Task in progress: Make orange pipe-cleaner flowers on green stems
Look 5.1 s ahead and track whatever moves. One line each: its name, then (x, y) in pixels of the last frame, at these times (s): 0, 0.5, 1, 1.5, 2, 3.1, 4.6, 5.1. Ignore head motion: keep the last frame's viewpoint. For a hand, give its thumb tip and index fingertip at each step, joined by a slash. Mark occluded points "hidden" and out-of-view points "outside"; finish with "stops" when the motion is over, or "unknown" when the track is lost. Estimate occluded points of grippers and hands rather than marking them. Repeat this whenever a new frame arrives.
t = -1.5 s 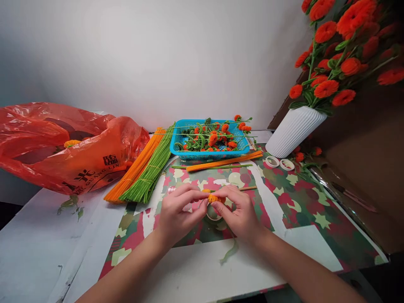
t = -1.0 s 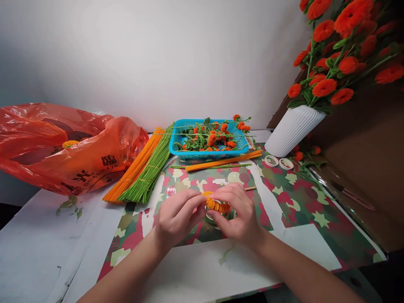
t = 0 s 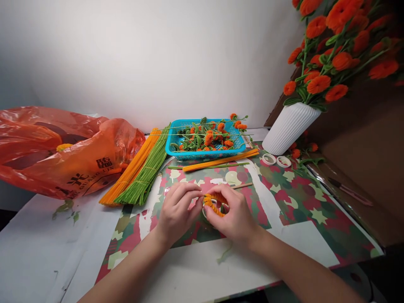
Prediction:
orange pipe-cleaner flower with green stem: (213, 204) (215, 201) (197, 191) (185, 195) (196, 193) (198, 192) (204, 186) (195, 188)
left hand: (201, 196)/(205, 198) (203, 196)/(205, 199) (182, 178)/(186, 189) (166, 171)/(172, 180) (175, 175)/(185, 181) (209, 199)/(204, 197) (191, 180)/(188, 197) (175, 169)/(174, 184)
right hand: (208, 206)/(207, 198) (208, 204)/(207, 195) (217, 188)/(223, 205) (209, 203)/(218, 218) (204, 205)/(210, 216) (209, 198)/(221, 213) (213, 191)/(216, 203) (212, 196)/(218, 207)

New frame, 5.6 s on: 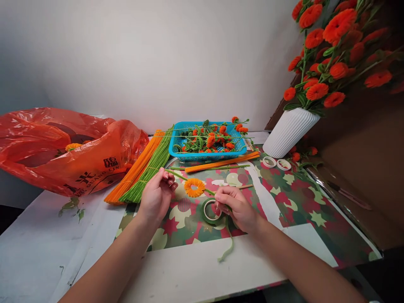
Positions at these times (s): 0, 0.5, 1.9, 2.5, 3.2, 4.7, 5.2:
orange pipe-cleaner flower with green stem: (194, 188) (208, 181) (199, 207) (200, 208) (197, 187) (216, 197) (212, 208)
left hand: (164, 165)/(163, 179) (174, 169)/(177, 173) (209, 205)/(203, 219) (211, 207)/(207, 221) (197, 182)/(201, 191) (210, 198)/(213, 210) (215, 205)/(214, 217)
right hand: (215, 196)/(221, 206) (228, 189)/(236, 200) (231, 189)/(243, 196) (239, 185)/(251, 190) (244, 171)/(247, 176) (229, 188)/(237, 200) (223, 198)/(232, 209)

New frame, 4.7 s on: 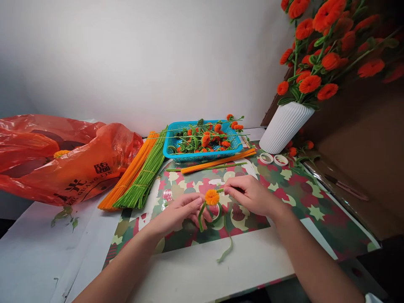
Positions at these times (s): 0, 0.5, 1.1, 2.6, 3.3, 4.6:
orange pipe-cleaner flower with green stem: (212, 198) (209, 209) (211, 199) (210, 210) (204, 209) (200, 213)
left hand: (206, 199)/(210, 211) (212, 206)/(211, 218) (206, 199)/(198, 216) (202, 197)/(188, 212) (198, 204)/(185, 218) (203, 212)/(207, 212)
right hand: (225, 188)/(234, 199) (219, 198)/(229, 209) (219, 194)/(218, 199) (200, 204)/(211, 217) (210, 205)/(218, 219) (209, 209)/(216, 223)

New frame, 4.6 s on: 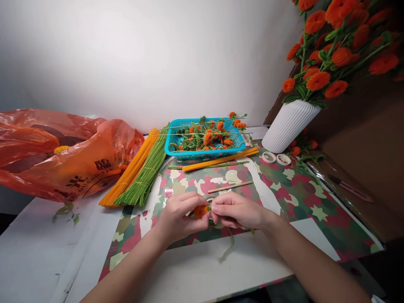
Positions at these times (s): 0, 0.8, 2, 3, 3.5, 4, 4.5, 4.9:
orange pipe-cleaner flower with green stem: (202, 211) (209, 207) (204, 201) (204, 197) (200, 194) (197, 190) (202, 196) (204, 198)
right hand: (211, 208)/(218, 222) (218, 206)/(215, 212) (209, 205)/(212, 200) (209, 206)/(211, 215) (214, 222)/(201, 217) (211, 210)/(204, 205) (210, 200)/(205, 200) (207, 200)/(213, 214)

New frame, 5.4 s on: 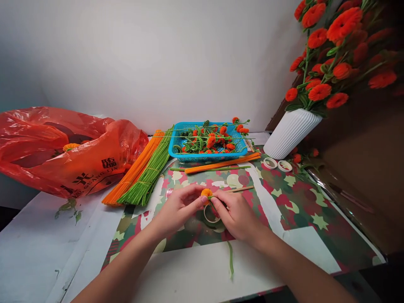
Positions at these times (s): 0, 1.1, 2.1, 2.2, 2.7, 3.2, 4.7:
orange pipe-cleaner flower with green stem: (206, 195) (207, 192) (208, 198) (208, 200) (208, 207) (206, 199) (207, 192)
left hand: (209, 198)/(212, 193) (208, 198)/(210, 188) (206, 196)/(207, 197) (206, 197)/(208, 200) (209, 202)/(210, 205) (202, 196)/(204, 198) (203, 196)/(206, 196)
right hand: (213, 198)/(215, 212) (213, 198)/(213, 207) (210, 206)/(209, 211) (210, 209)/(209, 216) (215, 201)/(211, 201) (213, 208)/(215, 215) (210, 200)/(210, 205)

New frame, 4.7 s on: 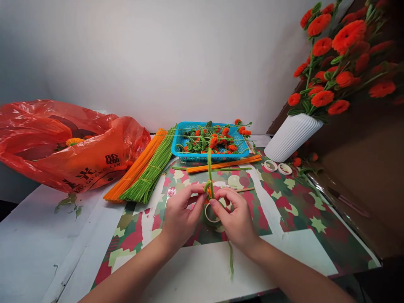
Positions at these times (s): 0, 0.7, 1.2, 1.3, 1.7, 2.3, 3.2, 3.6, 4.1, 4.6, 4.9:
orange pipe-cleaner flower with green stem: (210, 191) (208, 197) (207, 192) (208, 192) (210, 192) (207, 191) (211, 211) (213, 204) (212, 198) (213, 204) (215, 205)
left hand: (206, 195)/(209, 195) (211, 190)/(208, 196) (208, 188)/(205, 197) (208, 188)/(205, 197) (208, 197)/(208, 202) (207, 191)/(203, 200) (214, 196)/(212, 202) (216, 200)/(212, 201) (215, 195)/(212, 198) (216, 201)/(213, 202) (218, 209)/(215, 207)
right hand: (213, 199)/(213, 204) (215, 200)/(215, 207) (213, 197)/(213, 202) (212, 198)/(213, 202) (213, 196)/(215, 204) (216, 193)/(213, 199) (213, 196)/(209, 192) (218, 195)/(217, 198) (214, 202)/(215, 205) (217, 196)/(218, 198) (219, 197)/(221, 201)

